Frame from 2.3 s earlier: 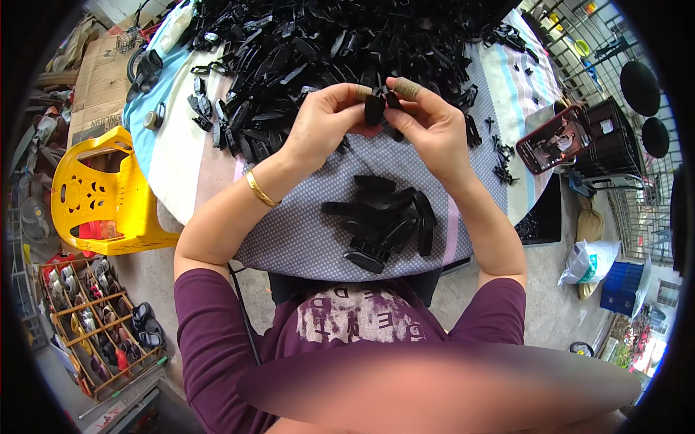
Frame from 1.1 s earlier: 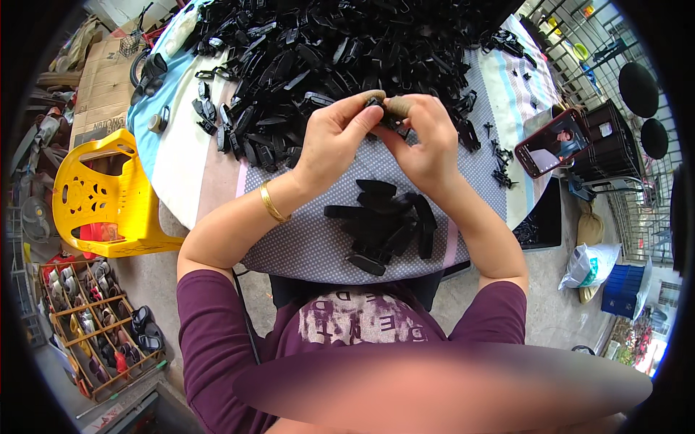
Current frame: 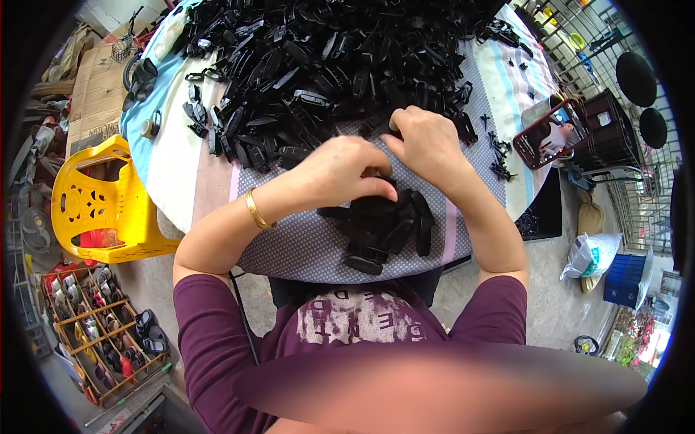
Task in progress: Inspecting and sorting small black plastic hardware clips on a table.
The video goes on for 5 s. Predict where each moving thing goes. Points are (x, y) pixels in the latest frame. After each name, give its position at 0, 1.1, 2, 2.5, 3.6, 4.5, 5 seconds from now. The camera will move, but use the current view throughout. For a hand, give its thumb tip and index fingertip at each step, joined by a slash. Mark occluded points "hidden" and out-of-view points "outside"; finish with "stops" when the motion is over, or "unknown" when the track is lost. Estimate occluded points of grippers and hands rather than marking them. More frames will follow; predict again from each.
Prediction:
black plastic clip: hidden (376, 102) (376, 116) (373, 119) (372, 163) (376, 174) (376, 174)
left hand: (388, 188)/(382, 170) (364, 114)/(371, 90) (365, 116)/(379, 102) (378, 133)/(390, 105) (395, 174)/(388, 163) (388, 173)/(396, 154) (385, 114)/(396, 106)
right hand: (392, 136)/(400, 127) (386, 109)/(383, 95) (369, 134)/(376, 121) (362, 131)/(362, 114) (371, 189)/(344, 109) (418, 98)/(416, 83) (416, 113)/(418, 91)

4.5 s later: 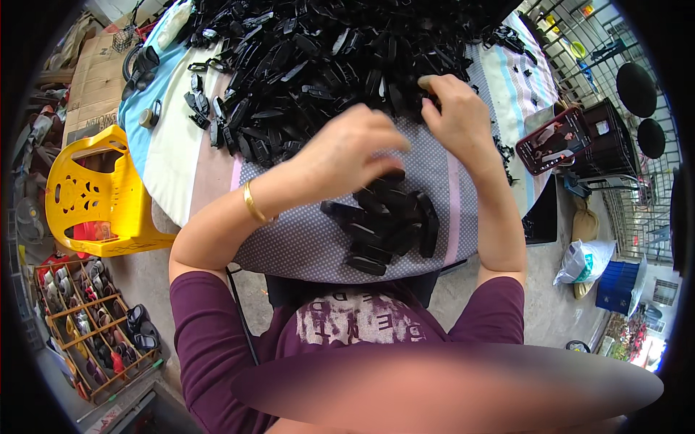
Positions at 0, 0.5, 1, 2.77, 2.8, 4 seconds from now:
black plastic clip: hidden (424, 106) (431, 82) (379, 125) (380, 125) (392, 177)
left hand: (394, 172)/(403, 153) (391, 113)/(402, 106) (383, 125)/(387, 101) (387, 142)/(395, 115) (387, 142)/(395, 115) (399, 189)/(408, 163)
right hand: (425, 99)/(423, 83) (421, 113)/(424, 91) (418, 91)/(420, 65) (358, 144)/(351, 129) (359, 146)/(352, 128) (424, 77)/(432, 60)

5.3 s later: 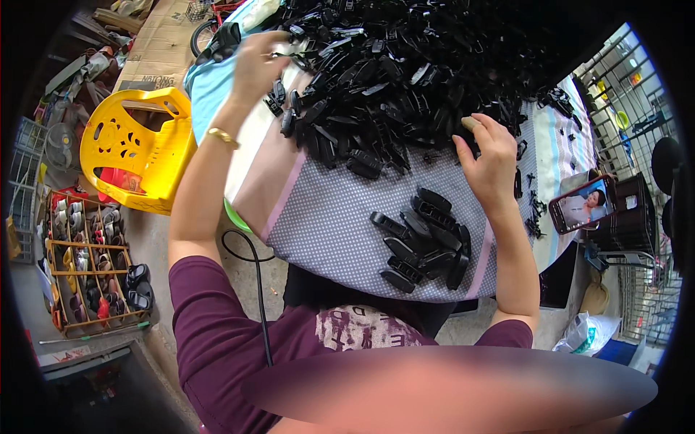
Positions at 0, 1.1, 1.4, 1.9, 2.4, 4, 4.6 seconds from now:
roll of beige finger tape: (264, 67) (453, 147) (451, 142) (449, 146) (447, 141) (436, 148) (433, 160)
left hand: (282, 55)/(278, 35) (426, 141)/(433, 136) (427, 144)/(433, 137) (424, 147)/(424, 143) (430, 134)/(431, 120) (419, 145)/(435, 138) (417, 153)/(431, 131)
right hand: (460, 138)/(468, 122) (446, 160)/(434, 137) (436, 161)/(438, 137) (431, 163)/(435, 146) (440, 157)/(442, 139) (446, 154)/(448, 138) (444, 164)/(440, 138)

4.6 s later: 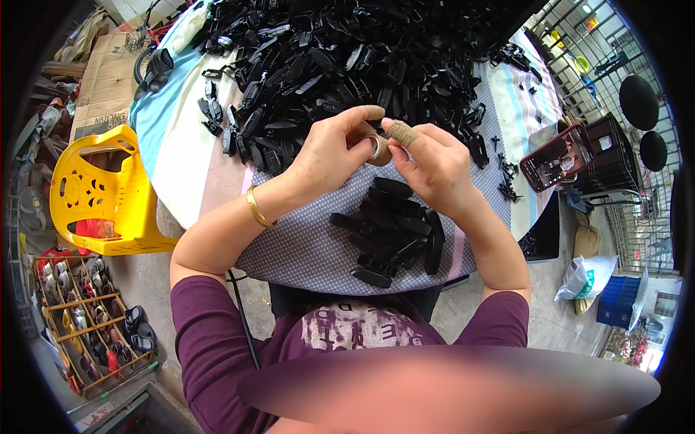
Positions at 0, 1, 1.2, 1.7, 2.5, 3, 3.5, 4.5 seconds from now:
roll of beige finger tape: (378, 150) (375, 162) (376, 164) (376, 159) (376, 162) (383, 180) (382, 166) (366, 145)
left hand: (367, 141)/(377, 114) (371, 157)/(376, 95) (369, 155)/(380, 99) (379, 149)/(386, 139) (375, 153)/(383, 132) (382, 181)/(389, 101) (379, 164)/(389, 160) (367, 150)/(384, 141)
right hand: (396, 148)/(385, 122) (386, 171)/(395, 100) (389, 159)/(393, 100) (393, 145)/(394, 106) (397, 152)/(396, 108) (412, 132)/(419, 99) (413, 139)/(427, 109) (420, 152)/(422, 140)

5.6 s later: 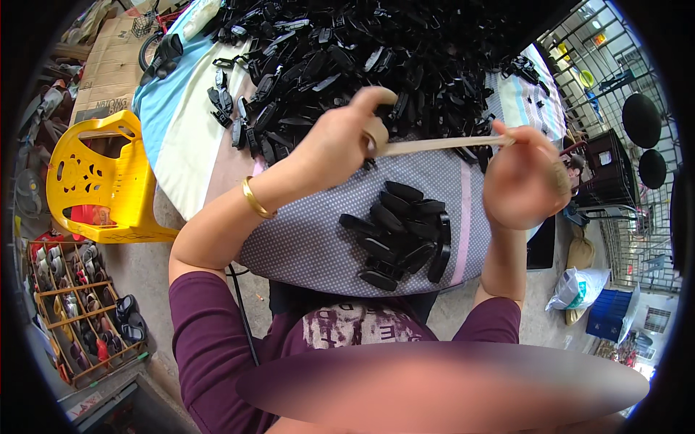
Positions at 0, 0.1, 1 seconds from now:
roll of beige finger tape: (374, 138) (378, 158) (445, 173)
left hand: (371, 138)/(392, 97) (362, 150)/(393, 113) (410, 173)/(418, 102)
right hand: (508, 146)/(536, 135) (537, 132)/(556, 121) (443, 132)/(428, 68)

